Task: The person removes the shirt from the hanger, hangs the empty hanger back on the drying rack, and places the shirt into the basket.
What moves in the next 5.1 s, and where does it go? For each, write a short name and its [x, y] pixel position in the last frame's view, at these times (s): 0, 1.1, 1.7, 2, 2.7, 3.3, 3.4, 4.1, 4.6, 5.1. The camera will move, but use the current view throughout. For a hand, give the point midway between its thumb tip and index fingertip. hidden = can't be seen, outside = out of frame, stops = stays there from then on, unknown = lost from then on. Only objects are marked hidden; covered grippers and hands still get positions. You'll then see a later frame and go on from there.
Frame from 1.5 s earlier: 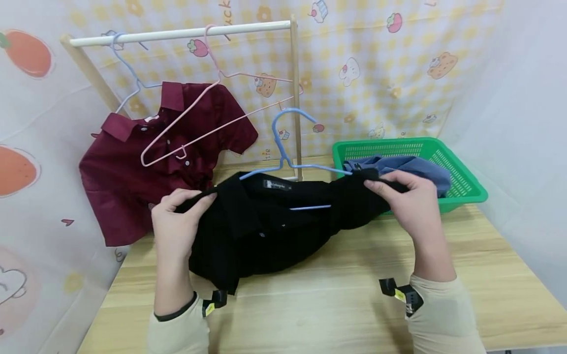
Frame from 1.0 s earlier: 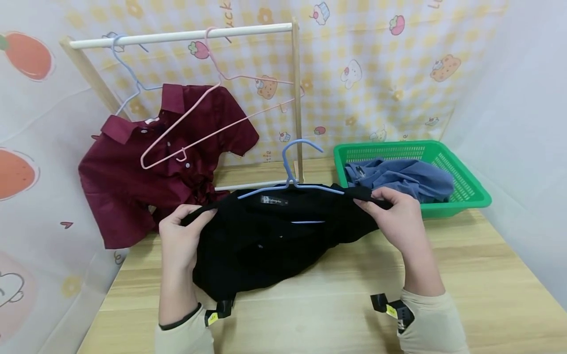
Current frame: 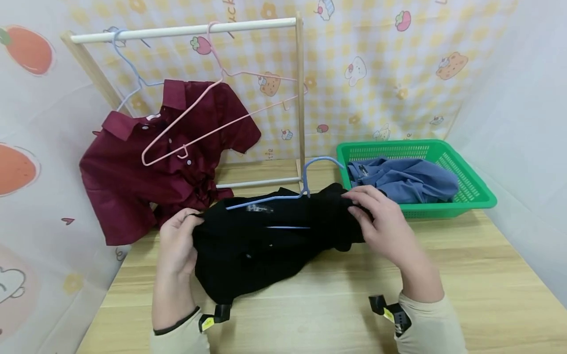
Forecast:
black shirt: [279, 241] [284, 242] [289, 240] [283, 237] [290, 247] [292, 249] [292, 248] [292, 250] [296, 252] [299, 253]
blue hanger: [304, 202] [318, 204] [332, 201] [340, 196] [325, 207] [325, 215] [322, 215] [293, 206] [273, 202] [246, 201]
left hand: [196, 220] [199, 220] [200, 205] [195, 207] [215, 200] [229, 228] [225, 226] [191, 223] [166, 222] [137, 229]
right hand: [345, 203] [343, 187] [341, 199] [359, 192] [338, 203] [336, 212] [335, 211] [346, 207] [365, 204] [360, 204]

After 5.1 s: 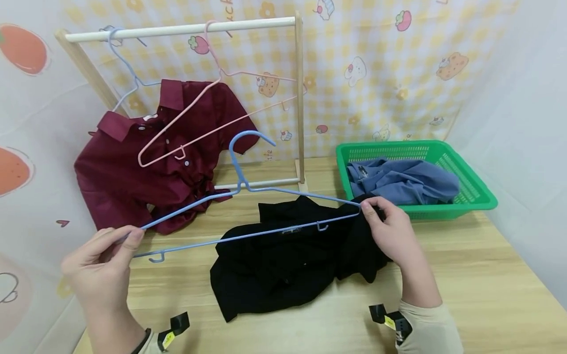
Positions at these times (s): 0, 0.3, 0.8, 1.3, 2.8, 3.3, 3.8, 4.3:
blue hanger: [244, 203] [229, 196] [221, 183] [222, 163] [238, 87] [242, 93] stops
left hand: [133, 232] [123, 233] [117, 224] [125, 194] [163, 116] [171, 122] [174, 128] [173, 132]
right hand: [360, 206] [338, 235] [346, 214] [304, 127] [290, 98] stops

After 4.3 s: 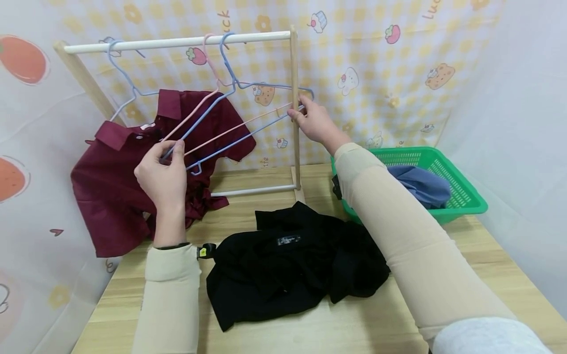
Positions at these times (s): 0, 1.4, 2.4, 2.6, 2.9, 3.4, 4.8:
left hand: [172, 140] [155, 137] [249, 260] [249, 267] [251, 265] [273, 267] [269, 263]
right hand: [286, 108] [286, 108] [336, 244] [340, 259] [339, 262] [335, 257] [333, 262]

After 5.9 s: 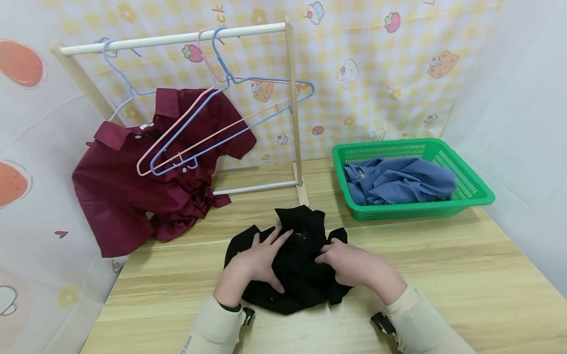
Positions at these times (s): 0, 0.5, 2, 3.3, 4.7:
black shirt: [294, 262] [300, 268] [306, 267] [309, 280] [311, 277]
left hand: [286, 261] [291, 268] [314, 260] [319, 265] [298, 268]
right hand: [327, 268] [312, 252] [304, 256] [310, 259] [312, 271]

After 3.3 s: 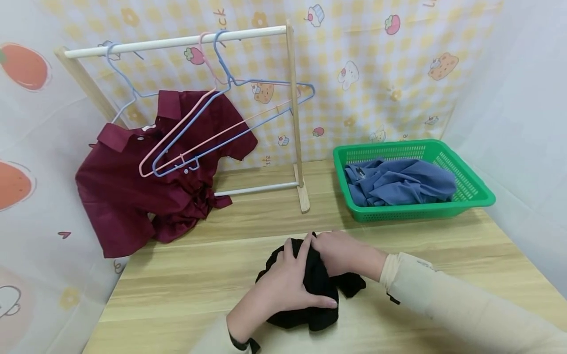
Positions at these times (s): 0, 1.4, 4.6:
black shirt: [310, 280] [312, 278] [415, 171]
left hand: [320, 266] [299, 269] [365, 162]
right hand: [311, 260] [312, 272] [406, 162]

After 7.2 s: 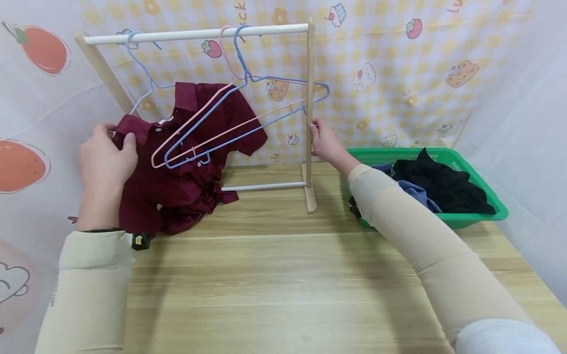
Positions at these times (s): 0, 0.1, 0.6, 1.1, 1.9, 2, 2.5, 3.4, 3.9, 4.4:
maroon shirt: [169, 161] [169, 160] [168, 160] [165, 155] [162, 148] [163, 152] [181, 186] [167, 216] [191, 216] [226, 194]
pale blue hanger: [154, 92] [155, 92] [153, 93] [145, 86] [133, 79] [134, 85] [148, 137] [136, 203] [194, 195] [239, 153]
left hand: [111, 126] [111, 129] [109, 138] [98, 134] [93, 138] [96, 143] [111, 188] [84, 258] [121, 233] [157, 176]
right hand: [306, 123] [306, 123] [306, 125] [306, 124] [306, 126] [307, 126] [306, 125] [306, 125] [307, 125] [300, 140]

